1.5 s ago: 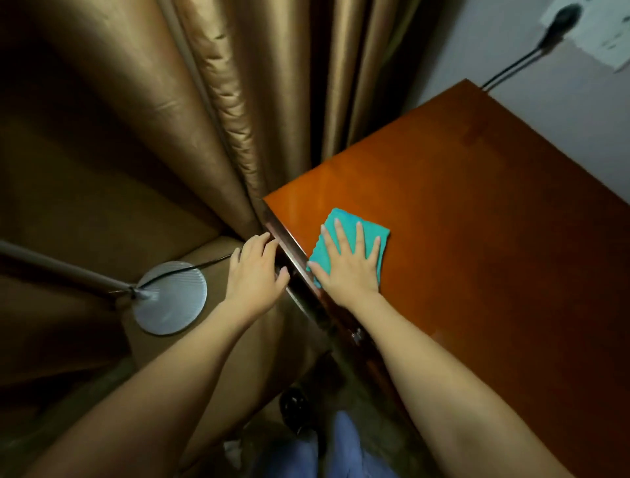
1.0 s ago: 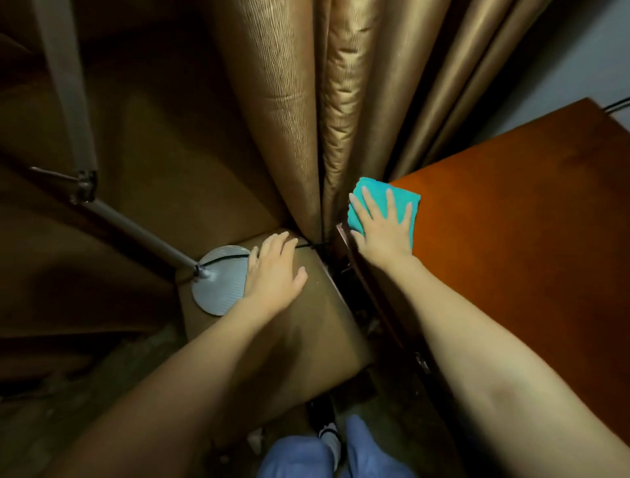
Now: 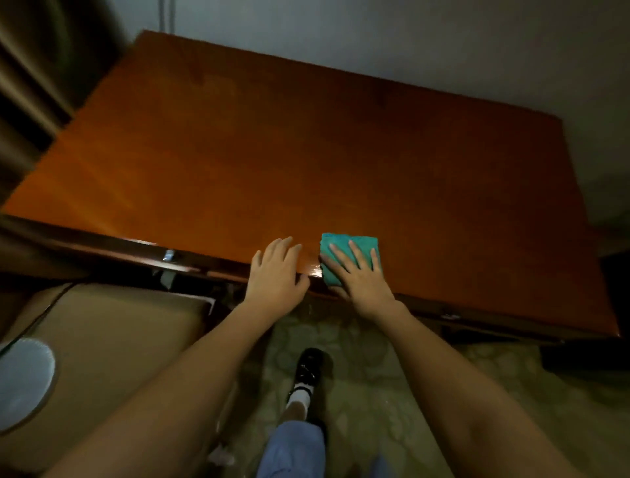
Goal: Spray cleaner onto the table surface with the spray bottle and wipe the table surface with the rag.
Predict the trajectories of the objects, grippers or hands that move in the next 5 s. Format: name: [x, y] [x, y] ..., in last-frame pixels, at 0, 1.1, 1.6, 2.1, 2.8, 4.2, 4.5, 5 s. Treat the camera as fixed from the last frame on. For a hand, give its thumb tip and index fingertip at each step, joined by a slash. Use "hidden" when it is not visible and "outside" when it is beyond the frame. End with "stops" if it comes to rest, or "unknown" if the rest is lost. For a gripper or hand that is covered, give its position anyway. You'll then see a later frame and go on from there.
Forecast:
teal rag: [349, 258] [539, 304] [578, 305] outside outside outside outside outside
left hand: [309, 266]/[301, 235] [499, 252]/[496, 228] [606, 271]/[599, 242] outside outside outside outside outside
right hand: [330, 284]/[325, 247] [526, 291]/[525, 281] [581, 307]/[576, 289] outside outside outside outside outside

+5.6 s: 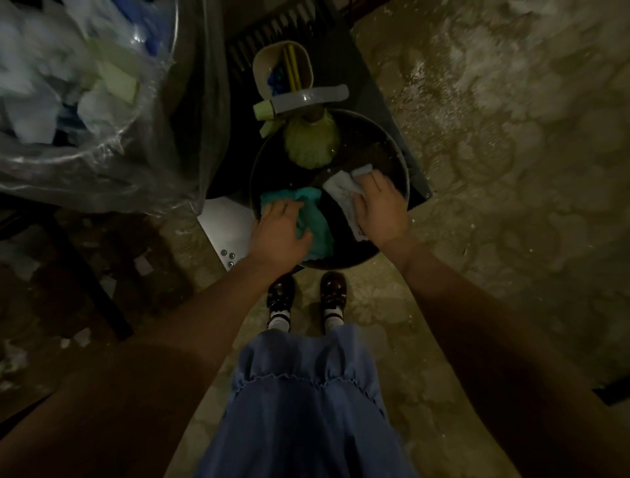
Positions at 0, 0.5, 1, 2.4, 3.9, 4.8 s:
pale blue-gray rag with purple edge: [354, 199] [275, 165] hidden outside outside outside
left hand: [307, 226]/[298, 199] [150, 215]/[112, 148] unknown
right hand: [355, 191]/[355, 184] [262, 143]/[270, 112] unknown

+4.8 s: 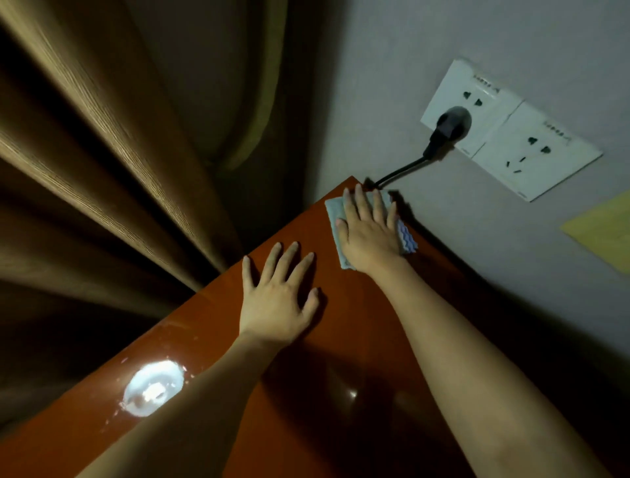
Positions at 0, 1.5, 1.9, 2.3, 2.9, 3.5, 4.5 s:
pale blue-gray rag with purple edge: [368, 228] [324, 306] [257, 313] [315, 296] [271, 339] [224, 368] outside
left hand: [317, 284]/[310, 244] [220, 384]/[205, 337] [192, 414]/[181, 359] [191, 414]/[180, 362] outside/[134, 436] outside/[109, 474] outside
right hand: [339, 215]/[350, 184] [288, 312]/[286, 266] [210, 316]/[205, 274] [273, 286]/[288, 250] [225, 330]/[238, 287] [173, 367]/[185, 318] outside

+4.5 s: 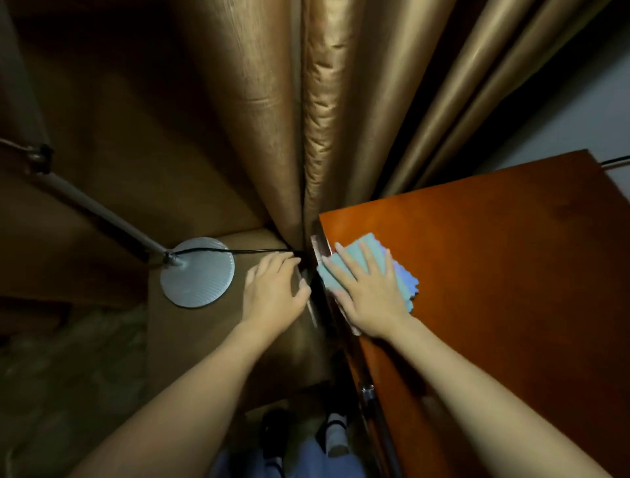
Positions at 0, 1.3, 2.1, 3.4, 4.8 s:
pale blue-gray rag with purple edge: [367, 280] [440, 331] [559, 282] outside outside
left hand: [304, 277]/[298, 259] [399, 281]/[390, 261] [477, 277]/[475, 255] [521, 256]/[507, 236] [560, 303]/[551, 280]
right hand: [337, 289]/[331, 265] [409, 339]/[403, 308] [527, 263]/[535, 237] [607, 241]/[617, 221] outside

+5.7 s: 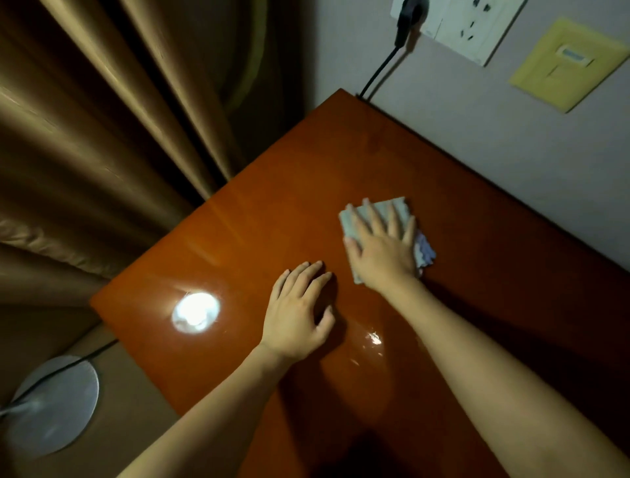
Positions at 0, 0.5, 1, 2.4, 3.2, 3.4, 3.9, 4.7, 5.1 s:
pale blue-gray rag with purple edge: [383, 240] [420, 256] [439, 362] [357, 471] outside outside [444, 450] [427, 327] [460, 356]
left hand: [332, 304]/[329, 272] [307, 342]/[308, 304] [282, 403]/[284, 352] [225, 463]/[241, 424] outside/[262, 441] outside/[262, 443] [275, 475]/[281, 421] [327, 396]/[326, 343] [361, 346]/[353, 299]
right hand: [348, 234]/[352, 200] [384, 239]/[397, 210] [399, 348]/[403, 309] [314, 476]/[316, 423] outside/[387, 433] [311, 458]/[327, 404] [402, 424]/[415, 379] [388, 303]/[406, 269] [420, 358]/[416, 315]

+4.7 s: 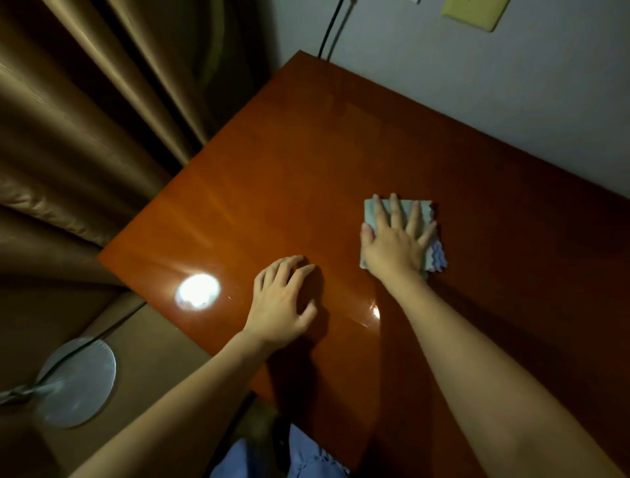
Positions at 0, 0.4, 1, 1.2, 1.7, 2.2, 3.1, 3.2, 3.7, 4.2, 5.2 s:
pale blue-gray rag with purple edge: [400, 237] [431, 255] [416, 219] [474, 191] [438, 176] [454, 141] [472, 190] [487, 218] [471, 222] [520, 310] [413, 357]
left hand: [317, 297]/[313, 263] [341, 253]/[332, 224] [366, 227]/[353, 201] [385, 214]/[370, 189] [398, 195]/[386, 170] [423, 190]/[418, 161] [422, 214]/[416, 183] [423, 219]/[416, 187] [404, 273]/[403, 235] [382, 313]/[384, 272] [322, 378]/[341, 340]
right hand: [363, 221]/[376, 191] [396, 263]/[389, 231] [385, 226]/[376, 195] [443, 186]/[444, 158] [409, 177]/[403, 150] [427, 130]/[429, 107] [439, 183]/[442, 154] [455, 216]/[453, 185] [441, 204]/[455, 180] [484, 287]/[499, 257] [375, 332]/[395, 298]

